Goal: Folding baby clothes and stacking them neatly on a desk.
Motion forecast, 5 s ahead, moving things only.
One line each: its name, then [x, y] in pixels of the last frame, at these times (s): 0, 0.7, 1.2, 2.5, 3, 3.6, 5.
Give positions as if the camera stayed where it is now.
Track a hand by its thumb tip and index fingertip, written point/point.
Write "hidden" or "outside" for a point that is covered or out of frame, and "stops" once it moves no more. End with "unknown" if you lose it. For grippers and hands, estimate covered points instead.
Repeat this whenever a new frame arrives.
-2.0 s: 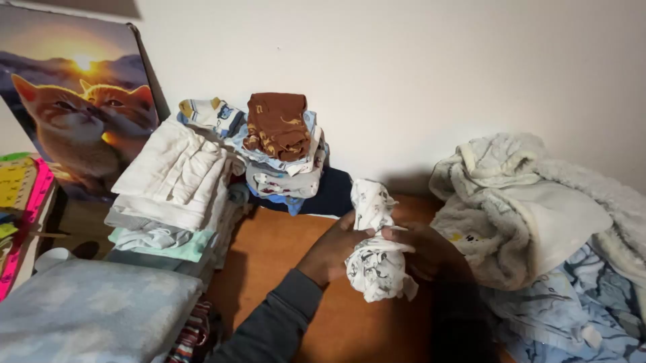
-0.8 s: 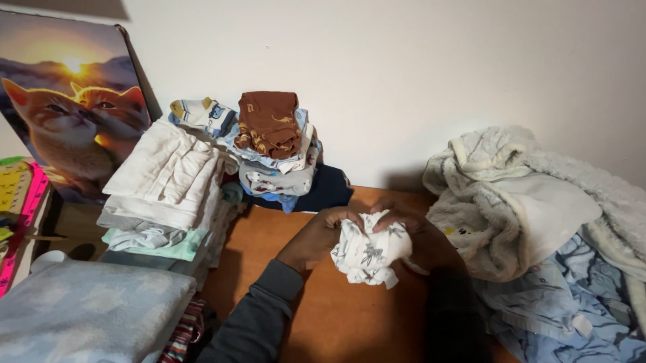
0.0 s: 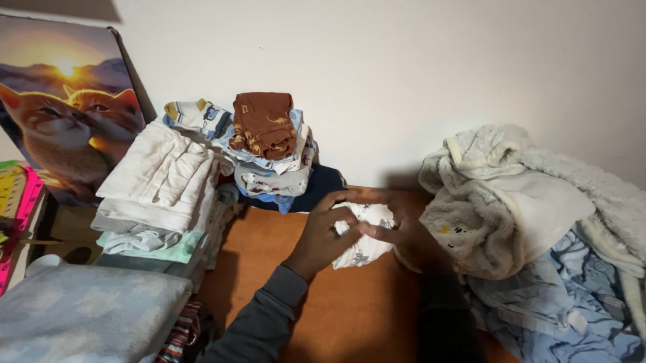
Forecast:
white baby garment with grey animal print: [363, 234] [354, 221] [355, 222] [349, 215] [338, 216] [338, 212] [379, 206]
left hand: [360, 228]/[353, 228] [341, 196]/[346, 193] [361, 220]/[338, 191] [338, 203]/[330, 191] [311, 195]/[317, 192] [319, 191]/[330, 192] [386, 202]/[368, 185]
right hand: [365, 228]/[358, 199] [373, 205]/[364, 197] [376, 200]/[366, 197] [353, 208]/[353, 194] [338, 207]/[346, 194] [346, 206]/[355, 192] [400, 190]/[384, 192]

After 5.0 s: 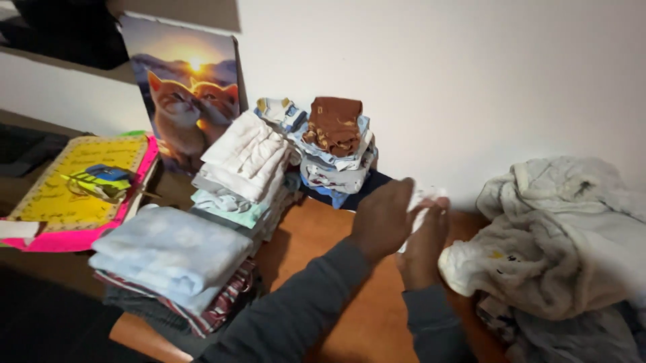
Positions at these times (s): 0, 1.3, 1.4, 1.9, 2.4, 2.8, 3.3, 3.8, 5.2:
white baby garment with grey animal print: [421, 210] [346, 109] [345, 109] [338, 111] [333, 121] [337, 127] stops
light blue baby pants with yellow patch: [570, 341] hidden hidden hidden hidden hidden hidden hidden outside
left hand: [427, 205]/[413, 188] [329, 82]/[325, 87] [325, 84]/[319, 92] [318, 90]/[306, 86] [310, 99]/[306, 91] [321, 126]/[319, 110] [329, 132]/[329, 116] [351, 121]/[354, 99] [585, 328]/[612, 329]
right hand: [444, 201]/[429, 201] [363, 86]/[367, 104] [358, 85]/[364, 104] [346, 89]/[360, 99] [341, 102]/[359, 99] [323, 122]/[320, 105] [333, 123]/[332, 110] [356, 120]/[358, 103] [622, 330]/[626, 324]

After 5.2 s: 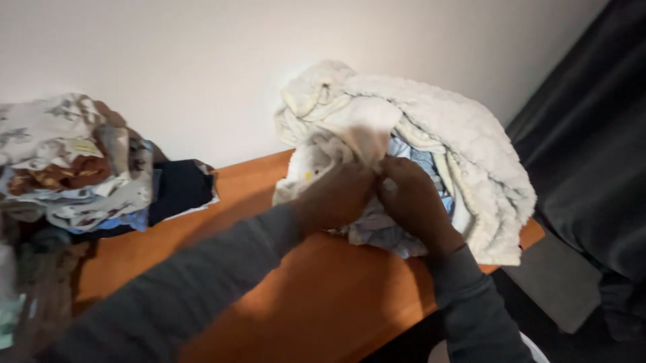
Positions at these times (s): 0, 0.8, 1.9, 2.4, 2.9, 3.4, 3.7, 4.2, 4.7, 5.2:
light blue baby pants with yellow patch: [382, 224] [302, 148] [202, 224] [199, 235] [210, 232] [207, 242] [209, 239] [214, 237] [212, 237] [205, 238]
left hand: [363, 194]/[377, 183] [309, 141]/[301, 136] [173, 201]/[158, 214] [166, 210]/[176, 189] [179, 214]/[170, 186] [196, 201]/[180, 193] [173, 201]/[180, 194] [204, 212]/[189, 210] [182, 211]/[182, 207] [175, 216]/[170, 215]
right hand: [377, 182]/[378, 176] [305, 181]/[311, 137] [191, 198]/[181, 186] [203, 214]/[201, 190] [220, 193]/[217, 185] [214, 210]/[205, 185] [214, 207]/[215, 183] [224, 184]/[220, 184] [233, 199]/[230, 193] [210, 219]/[204, 198]

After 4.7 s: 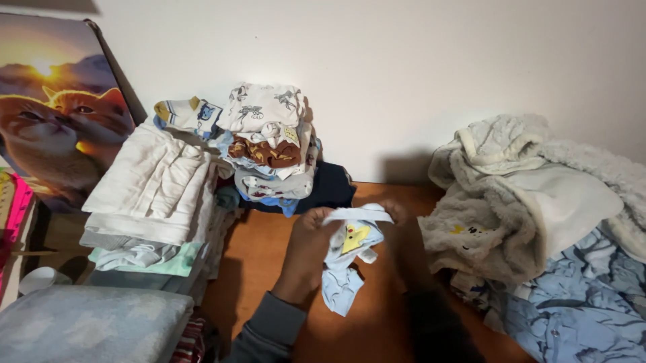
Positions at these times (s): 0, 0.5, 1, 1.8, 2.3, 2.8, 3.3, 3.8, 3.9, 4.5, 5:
light blue baby pants with yellow patch: [349, 250] [345, 250] [348, 252] [351, 252] [350, 253] [347, 255] [345, 259] [345, 260] [345, 260] [335, 257] [346, 232]
left hand: [341, 218]/[340, 213] [332, 219]/[328, 216] [327, 225]/[324, 212] [338, 227]/[327, 221] [345, 227]/[329, 221] [335, 225]/[343, 217] [345, 232]/[353, 221] [347, 226]/[358, 220] [352, 227]/[361, 220] [335, 205]/[350, 205] [328, 226]/[325, 215]
right hand: [375, 220]/[373, 213] [354, 232]/[354, 210] [363, 226]/[359, 213] [372, 225]/[367, 208] [374, 224]/[380, 210] [367, 227]/[361, 213] [367, 218]/[361, 209] [367, 219]/[358, 201] [367, 222]/[360, 203] [356, 225]/[353, 214] [413, 202]/[417, 199]

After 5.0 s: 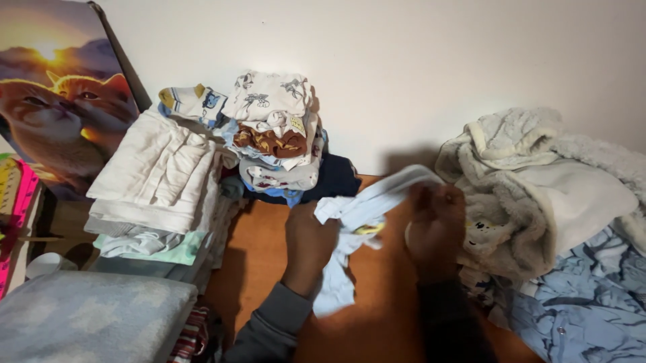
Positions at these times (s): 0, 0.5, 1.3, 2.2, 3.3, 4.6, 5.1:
light blue baby pants with yellow patch: [352, 224] [348, 228] [356, 225] [358, 225] [355, 225] [344, 192] [363, 206]
left hand: [335, 218]/[332, 206] [345, 210]/[348, 204] [340, 207]/[341, 205] [345, 217]/[343, 214] [344, 214]/[359, 198] [333, 206]/[345, 195] [356, 210]/[340, 206]
right hand: [422, 195]/[426, 192] [361, 222]/[373, 187] [360, 229]/[358, 203] [364, 225]/[365, 202] [369, 215]/[367, 200] [336, 238]/[345, 223] [388, 201]/[389, 192]

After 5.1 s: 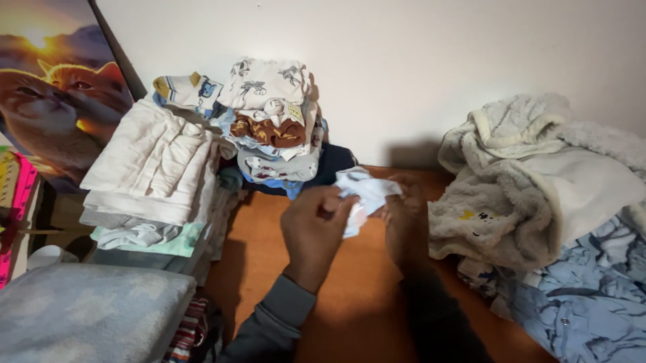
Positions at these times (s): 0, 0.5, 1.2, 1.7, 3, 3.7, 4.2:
light blue baby pants with yellow patch: [362, 197] [371, 207] [358, 207] [348, 206] [352, 201] stops
left hand: [355, 201]/[339, 197] [362, 216]/[359, 197] [330, 198]/[324, 190] [319, 200]/[308, 192] [326, 197]/[320, 189] [318, 196]/[323, 181] [342, 196]/[333, 178]
right hand: [388, 192]/[389, 183] [392, 196]/[390, 191] [392, 198]/[394, 189] [383, 218]/[370, 220] [393, 199]/[386, 196] [384, 201]/[385, 188] [393, 193]/[396, 181]

